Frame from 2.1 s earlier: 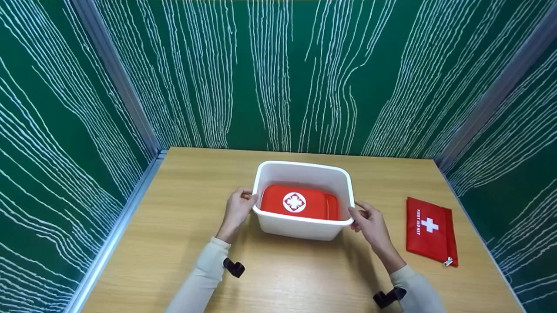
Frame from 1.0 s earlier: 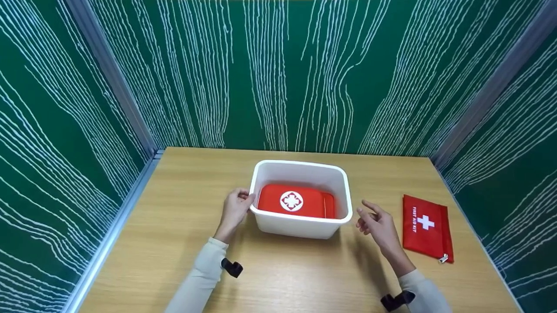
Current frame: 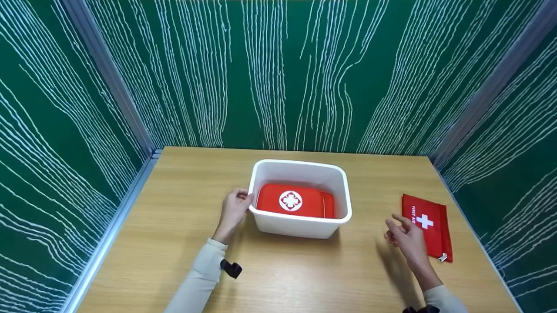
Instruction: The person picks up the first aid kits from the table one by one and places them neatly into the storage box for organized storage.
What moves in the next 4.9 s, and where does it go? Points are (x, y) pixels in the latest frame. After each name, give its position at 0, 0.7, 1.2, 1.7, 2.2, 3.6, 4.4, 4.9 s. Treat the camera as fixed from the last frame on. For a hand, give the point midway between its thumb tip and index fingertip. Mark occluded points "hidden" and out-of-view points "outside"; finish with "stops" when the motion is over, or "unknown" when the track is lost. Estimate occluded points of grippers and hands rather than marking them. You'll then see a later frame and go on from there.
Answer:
right hand: (401, 215) (434, 237) (428, 236) (419, 237) (420, 242) (451, 257) (452, 262) (453, 257)

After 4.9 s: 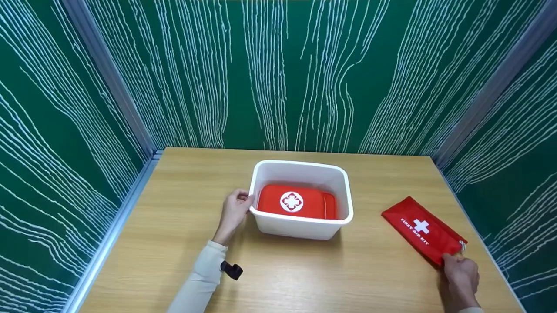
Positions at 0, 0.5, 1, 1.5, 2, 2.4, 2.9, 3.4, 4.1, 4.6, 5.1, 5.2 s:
red first aid kit zip pouch with white cross: (422, 230) (420, 225) (414, 218) (412, 218) (410, 218) (416, 209) (416, 192) (406, 183) (391, 170) (367, 166) (336, 168) (330, 169)
right hand: (456, 258) (458, 246) (459, 229) (455, 229) (454, 229) (458, 223) (461, 206) unknown

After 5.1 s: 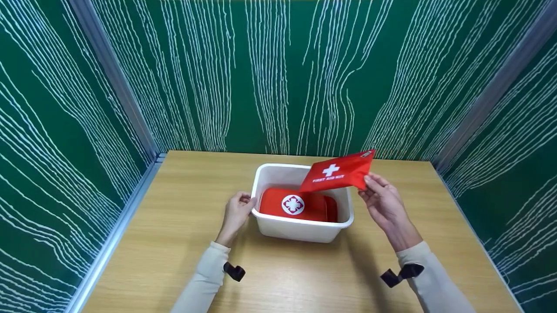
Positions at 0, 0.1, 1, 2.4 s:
red first aid kit zip pouch with white cross: (337, 172) (331, 173) (293, 188) (291, 195)
right hand: (377, 172) (371, 172) (329, 180) (333, 197)

